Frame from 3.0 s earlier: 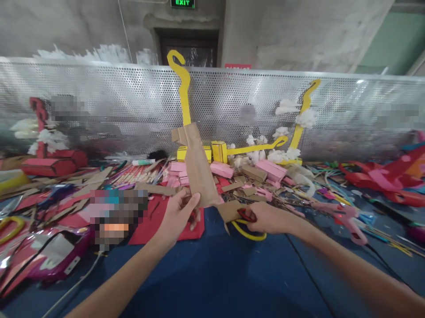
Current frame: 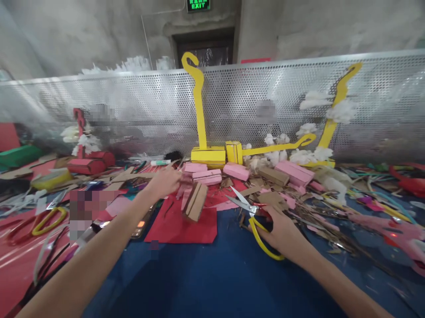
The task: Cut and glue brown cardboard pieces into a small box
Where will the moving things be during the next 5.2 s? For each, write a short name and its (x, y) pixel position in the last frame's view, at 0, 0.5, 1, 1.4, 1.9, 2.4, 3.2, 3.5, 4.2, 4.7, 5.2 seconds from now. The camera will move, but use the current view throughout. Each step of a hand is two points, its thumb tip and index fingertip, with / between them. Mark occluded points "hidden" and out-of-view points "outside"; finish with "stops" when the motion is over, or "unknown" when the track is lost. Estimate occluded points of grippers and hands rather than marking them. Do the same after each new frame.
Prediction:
small brown cardboard box: (195, 201) (195, 201) (195, 201) (195, 201) (215, 192) (215, 197) (216, 203) (222, 211) (224, 210) (230, 211) (220, 205)
scissors with red and yellow handles: (258, 217) (255, 210) (264, 208) (278, 212) stops
narrow brown cardboard strip: hidden hidden hidden (230, 204) (234, 194) (246, 197) (237, 205) (234, 206) (233, 204) (223, 202) (235, 194)
right hand: (254, 222)/(257, 210) (255, 224)/(255, 211) (265, 218)/(268, 206) (274, 213)/(279, 201) (235, 205)/(237, 211) (247, 198)/(244, 200) (241, 208)/(238, 214) (239, 211)/(242, 220) (237, 211)/(244, 223) (246, 203)/(242, 216) (243, 208)/(243, 216)

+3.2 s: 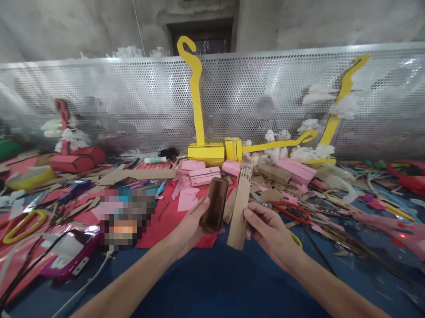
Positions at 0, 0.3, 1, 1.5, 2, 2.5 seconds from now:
small brown cardboard box: (215, 205) (222, 214) (224, 212) (231, 213) (220, 207) (196, 190)
narrow brown cardboard strip: (240, 208) (236, 209) (235, 207) (224, 204) (238, 195) (237, 203)
left hand: (213, 199)/(221, 201) (225, 213)/(222, 204) (234, 228)/(231, 205) (224, 216)/(225, 208) (224, 212)/(217, 193) (194, 189)/(191, 181)
right hand: (245, 212)/(241, 218) (243, 215)/(246, 224) (240, 215)/(247, 228) (250, 206)/(245, 220) (247, 212)/(246, 220) (252, 201)/(252, 212)

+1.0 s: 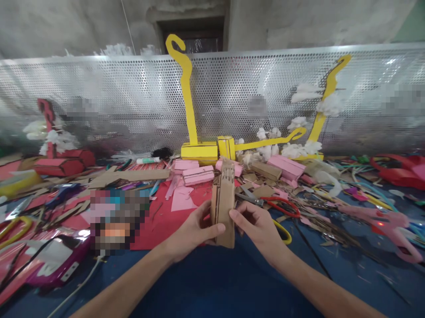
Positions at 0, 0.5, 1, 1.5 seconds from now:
small brown cardboard box: (216, 210) (223, 210) (213, 205) (189, 189)
narrow brown cardboard strip: (226, 204) (216, 202) (229, 193) (229, 200)
left hand: (225, 224)/(223, 202) (216, 214)/(217, 206) (216, 210)/(209, 191) (187, 188)/(184, 180)
right hand: (231, 212)/(238, 224) (241, 203)/(236, 216) (237, 209)/(237, 217) (243, 198)/(243, 209)

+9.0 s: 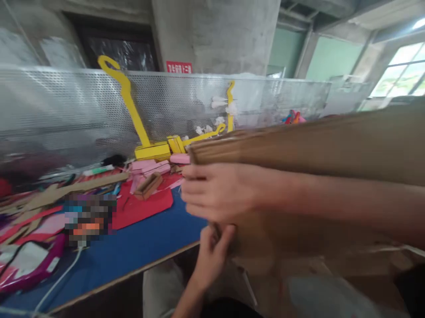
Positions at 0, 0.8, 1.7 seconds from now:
large brown cardboard sheet: (305, 194) (182, 186) (177, 209)
left hand: (215, 225)/(211, 225) (142, 249)/(148, 247) (253, 158)/(246, 149)
right hand: (201, 205)/(197, 206) (287, 184)/(290, 172) (276, 176)/(270, 178)

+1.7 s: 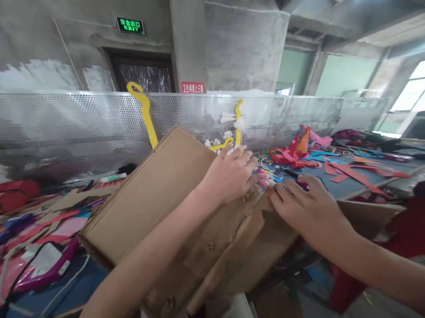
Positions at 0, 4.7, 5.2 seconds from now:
large brown cardboard sheet: (183, 221) (215, 209) (207, 184)
left hand: (258, 174)/(251, 165) (297, 176)/(273, 184) (263, 174)/(246, 184)

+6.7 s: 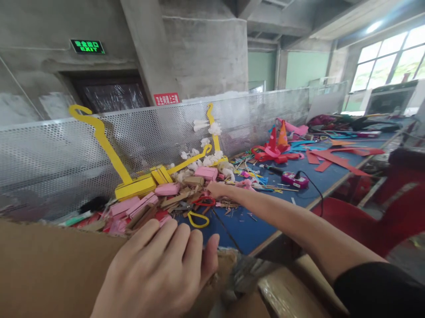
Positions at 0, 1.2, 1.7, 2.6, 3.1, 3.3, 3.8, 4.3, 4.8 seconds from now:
large brown cardboard sheet: (93, 274) (73, 290) (87, 305) (93, 300) (97, 295) (106, 285) (119, 278) (116, 276) (116, 284)
slim craft knife: hidden (218, 153) (221, 179) (231, 285) (243, 282) (251, 269) (287, 267) (262, 288) (253, 290)
left hand: (211, 236)/(193, 254) (202, 212)/(192, 223) (197, 198)/(191, 207) (202, 198)/(192, 206) (216, 211)/(191, 209) (224, 211)/(198, 206) (237, 222)/(207, 208) (231, 215)/(202, 203) (229, 211)/(202, 201)
right hand: (206, 201)/(206, 197) (231, 160)/(232, 161) unknown

